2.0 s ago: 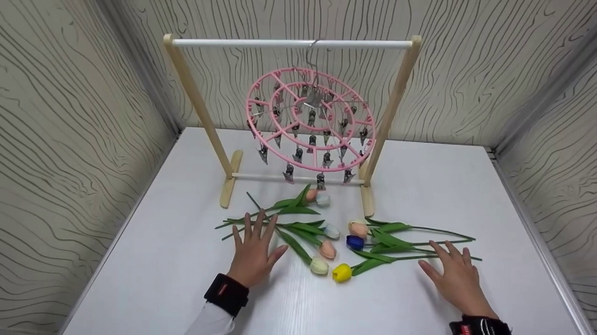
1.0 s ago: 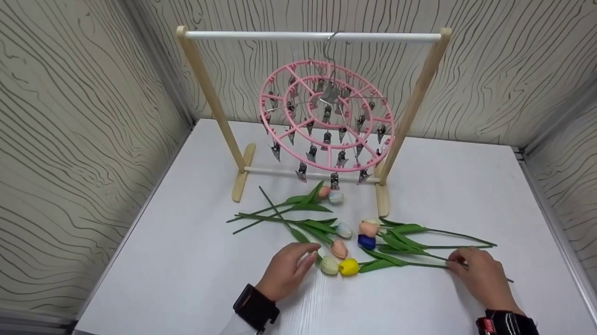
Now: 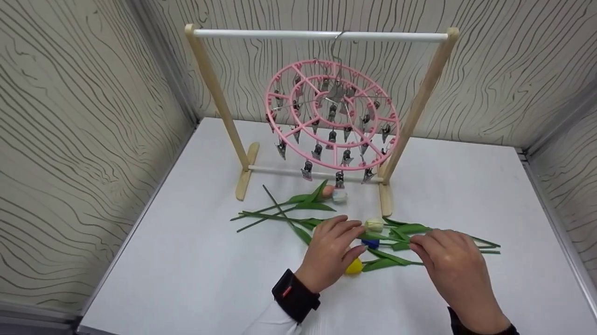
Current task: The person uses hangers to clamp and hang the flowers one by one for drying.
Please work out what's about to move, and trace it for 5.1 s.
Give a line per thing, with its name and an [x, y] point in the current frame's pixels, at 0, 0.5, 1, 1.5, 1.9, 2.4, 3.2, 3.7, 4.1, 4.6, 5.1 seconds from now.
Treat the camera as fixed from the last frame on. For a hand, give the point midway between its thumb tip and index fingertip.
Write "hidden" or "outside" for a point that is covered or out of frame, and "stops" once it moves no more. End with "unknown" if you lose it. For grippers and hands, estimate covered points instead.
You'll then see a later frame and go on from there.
peach tulip: [396, 241] [368, 233] [327, 215] [293, 198] [282, 191] [287, 189] [302, 189] [304, 189] [310, 189] [319, 192] [323, 191]
left hand: [373, 247] [364, 241] [337, 223] [305, 208] [294, 201] [300, 196] [313, 198] [314, 199] [319, 200] [331, 201] [334, 200]
right hand: [418, 251] [391, 240] [383, 235] [331, 202] [314, 173] [313, 173] [331, 195] [334, 191] [344, 195] stops

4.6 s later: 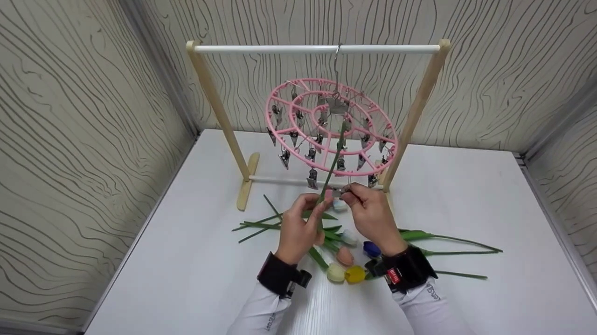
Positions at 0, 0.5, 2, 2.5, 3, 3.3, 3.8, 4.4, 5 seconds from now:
peach tulip: [320, 200] [325, 198] [316, 197] [313, 198] [310, 196] [306, 197] [292, 188] stops
left hand: [332, 209] [335, 208] [328, 205] [322, 205] [318, 203] [314, 202] [303, 205] [295, 230] [310, 256]
right hand: [349, 206] [345, 204] [351, 214] [369, 222] [380, 225] [388, 228] [407, 236] [435, 253] [446, 280]

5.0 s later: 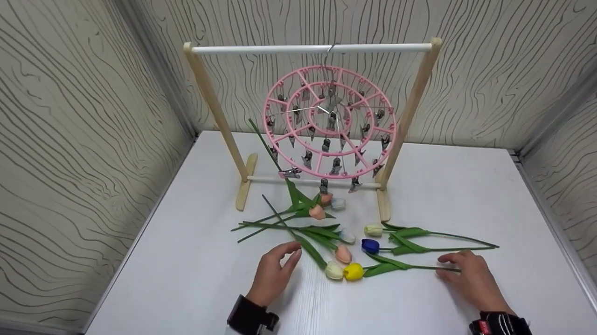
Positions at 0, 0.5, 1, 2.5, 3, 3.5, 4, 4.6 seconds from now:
yellow tulip: [396, 266] [399, 270] [395, 266] [380, 241] [346, 234] [313, 223] [301, 217] [289, 213]
left hand: [309, 254] [322, 264] [337, 266] [377, 257] [354, 247] [328, 234] [316, 232] [310, 228]
right hand: [444, 276] [448, 282] [456, 277] [415, 245] [430, 240] [384, 221] [326, 201] [313, 200]

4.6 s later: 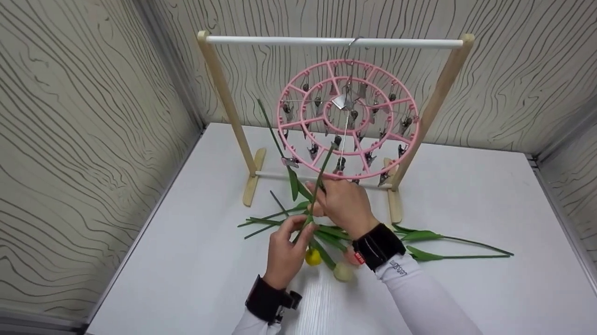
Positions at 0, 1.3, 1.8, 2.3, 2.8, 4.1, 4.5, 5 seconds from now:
yellow tulip: [309, 220] [314, 213] [315, 206] [324, 201] [327, 201] [324, 199] [319, 202] [318, 200]
left hand: [321, 229] [324, 223] [326, 214] [334, 210] [337, 209] [331, 208] stops
right hand: [324, 200] [327, 192] [347, 188] [352, 188] [354, 189] [354, 201] [374, 213] [399, 223]

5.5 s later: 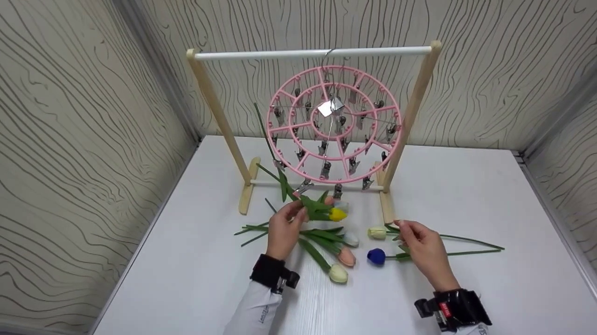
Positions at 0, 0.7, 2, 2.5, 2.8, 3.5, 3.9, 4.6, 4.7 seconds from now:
blue tulip: [403, 257] [403, 257] [418, 250] [385, 259] [362, 269] [380, 258] [378, 254] [366, 252] [366, 252]
left hand: [313, 213] [305, 229] [328, 259] [350, 262] [366, 261] [386, 256] [383, 256] [376, 253] [377, 254]
right hand: [404, 230] [440, 247] [462, 264] [456, 254] [439, 253] [412, 245] [400, 249] [372, 262] [371, 262]

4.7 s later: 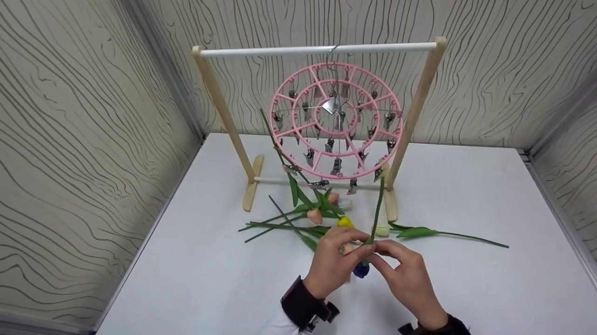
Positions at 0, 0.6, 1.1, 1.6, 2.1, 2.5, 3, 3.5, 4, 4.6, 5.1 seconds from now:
blue tulip: [370, 243] [390, 235] [395, 232] [393, 230] [384, 218] [379, 217] [376, 215] [373, 215] [369, 212] [371, 205] [371, 205]
left hand: [380, 250] [357, 204] [372, 192] [374, 195] [374, 201] [369, 200] [367, 199] [366, 202] [364, 198] [362, 195] [367, 189]
right hand: [374, 258] [394, 249] [400, 246] [399, 242] [389, 232] [383, 228] [381, 227] [378, 223] [374, 223] [385, 223] [395, 223]

